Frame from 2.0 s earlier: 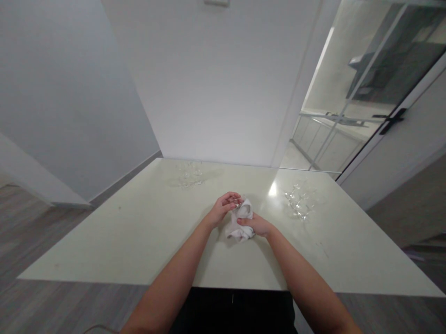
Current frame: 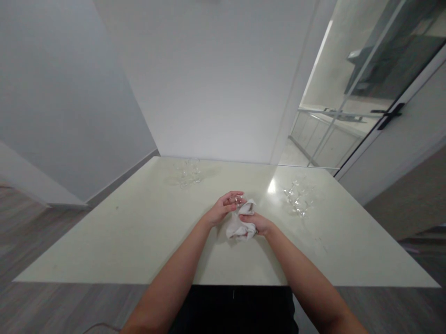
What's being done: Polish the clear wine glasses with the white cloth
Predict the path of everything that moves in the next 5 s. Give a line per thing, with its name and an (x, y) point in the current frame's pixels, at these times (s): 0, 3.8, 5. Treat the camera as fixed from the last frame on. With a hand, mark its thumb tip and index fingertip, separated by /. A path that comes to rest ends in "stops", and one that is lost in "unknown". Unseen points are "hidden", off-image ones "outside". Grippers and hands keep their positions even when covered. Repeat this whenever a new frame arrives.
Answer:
white cloth: (242, 222) (245, 206) (257, 194)
left hand: (237, 207)/(242, 195) (258, 192)/(255, 181) (262, 207)/(266, 199)
right hand: (236, 217)/(233, 215) (255, 186)/(241, 191) (260, 192)/(252, 194)

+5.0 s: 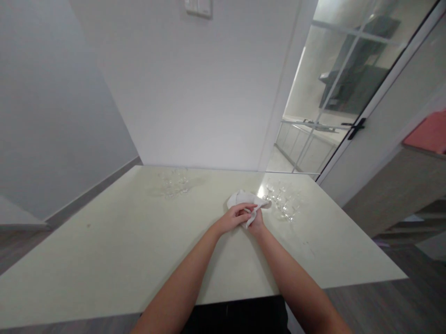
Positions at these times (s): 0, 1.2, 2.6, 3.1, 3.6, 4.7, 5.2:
white cloth: (247, 203) (239, 216) (239, 212) (238, 211) (235, 227) (236, 217) (233, 221)
clear wine glass: (167, 182) (168, 187) (227, 212) stops
left hand: (253, 216)/(257, 208) (176, 193)/(165, 187) (226, 214)/(224, 210) (213, 201)/(212, 210) (222, 208)/(219, 212) (218, 199)/(216, 208) (217, 198)/(215, 208)
right hand: (250, 201)/(243, 203) (253, 200)/(240, 204) (233, 213)/(237, 202) (229, 220)/(233, 205) (237, 207)/(236, 205) (229, 217)/(234, 206) (236, 211)/(234, 210)

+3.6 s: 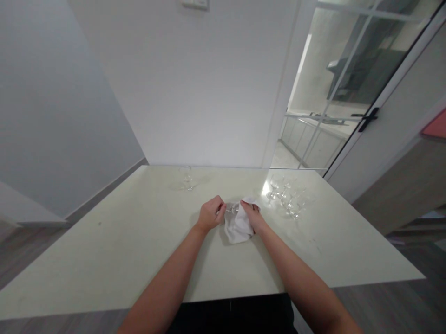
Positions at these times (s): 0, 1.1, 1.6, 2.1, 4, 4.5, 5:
white cloth: (239, 224) (239, 214) (236, 218) hidden hidden (242, 225) hidden
left hand: (225, 205)/(223, 209) (221, 196)/(219, 204) stops
right hand: (240, 203)/(240, 202) (232, 213)/(237, 203) (239, 207)/(238, 207) unknown

